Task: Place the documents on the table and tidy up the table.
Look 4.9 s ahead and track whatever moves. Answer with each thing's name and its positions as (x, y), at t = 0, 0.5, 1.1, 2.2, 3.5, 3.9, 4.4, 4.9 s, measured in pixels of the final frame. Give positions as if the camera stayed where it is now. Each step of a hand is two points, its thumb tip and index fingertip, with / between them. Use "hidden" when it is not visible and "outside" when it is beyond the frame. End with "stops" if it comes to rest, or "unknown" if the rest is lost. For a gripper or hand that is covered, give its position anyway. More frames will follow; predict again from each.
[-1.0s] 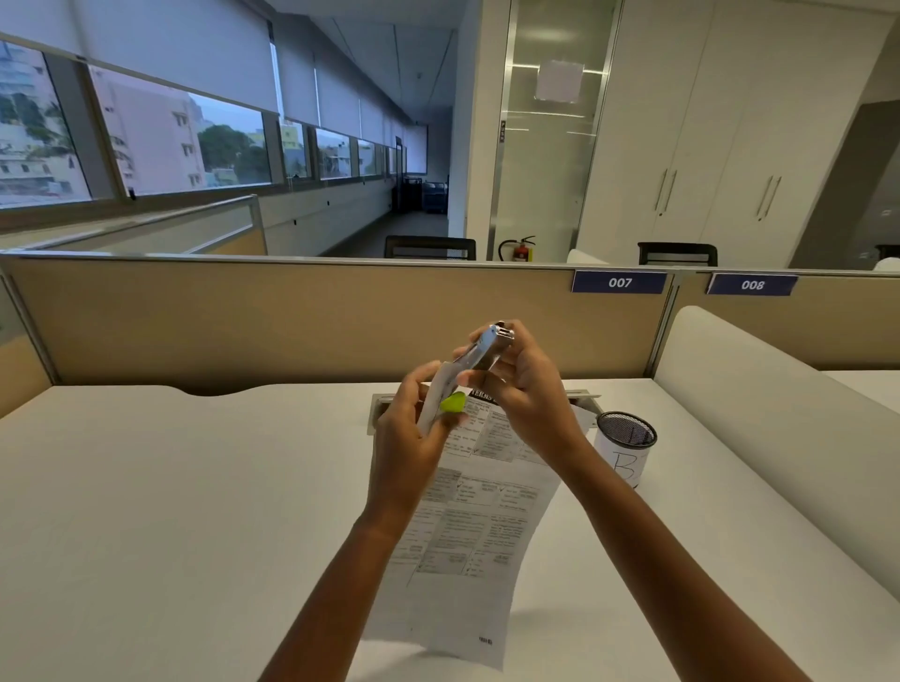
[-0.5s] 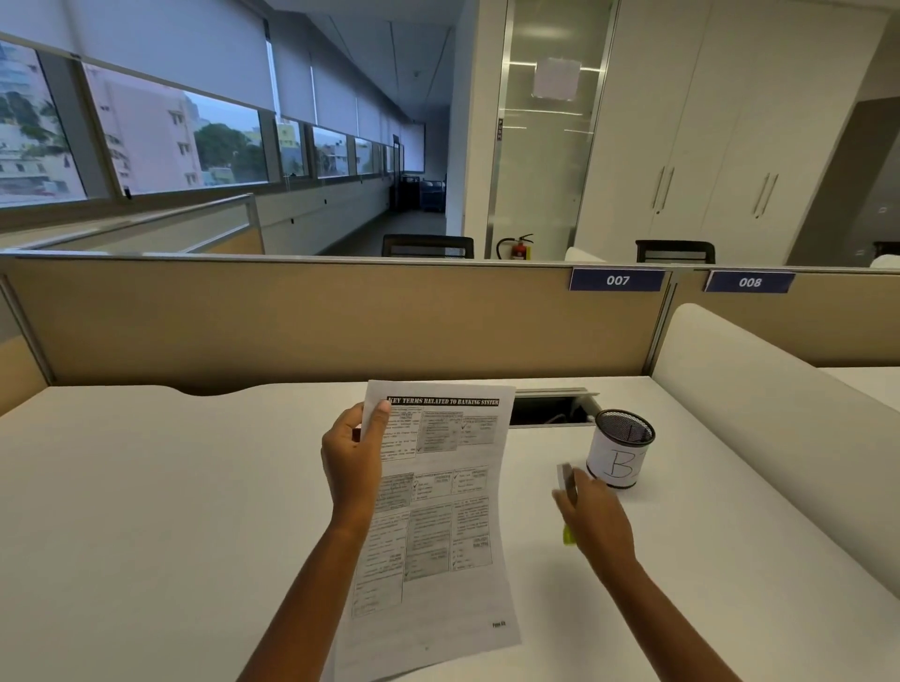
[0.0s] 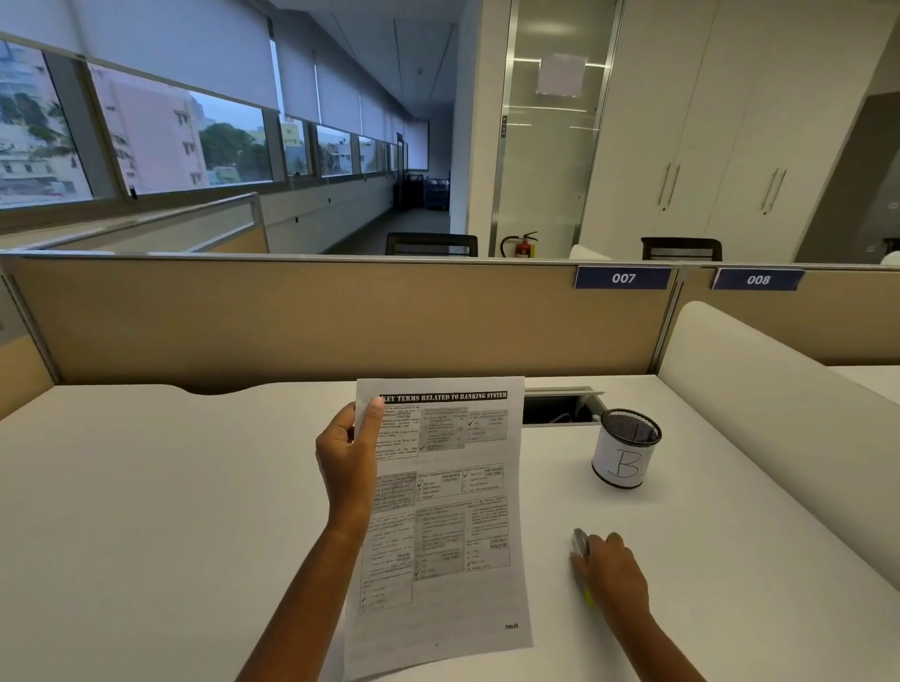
printed white paper documents: (440, 515) (448, 494) (410, 477) (308, 438) stops
silver and green stapler: (585, 565) (597, 567) (597, 567) (597, 567) (597, 567) (598, 571) (445, 496) (389, 467)
left hand: (373, 399)/(383, 410) (370, 388)/(384, 396) (337, 519)/(347, 519) (246, 453)/(250, 450) (367, 502)/(358, 504) (374, 515)/(362, 521) (342, 478)/(332, 481) (347, 466)/(339, 470)
right hand: (576, 548)/(589, 544) (514, 544)/(509, 534) (476, 510)/(474, 508) (347, 455)/(362, 439) (516, 532)/(513, 513) (581, 560)/(584, 531) (431, 518)/(433, 485) (366, 460)/(381, 438)

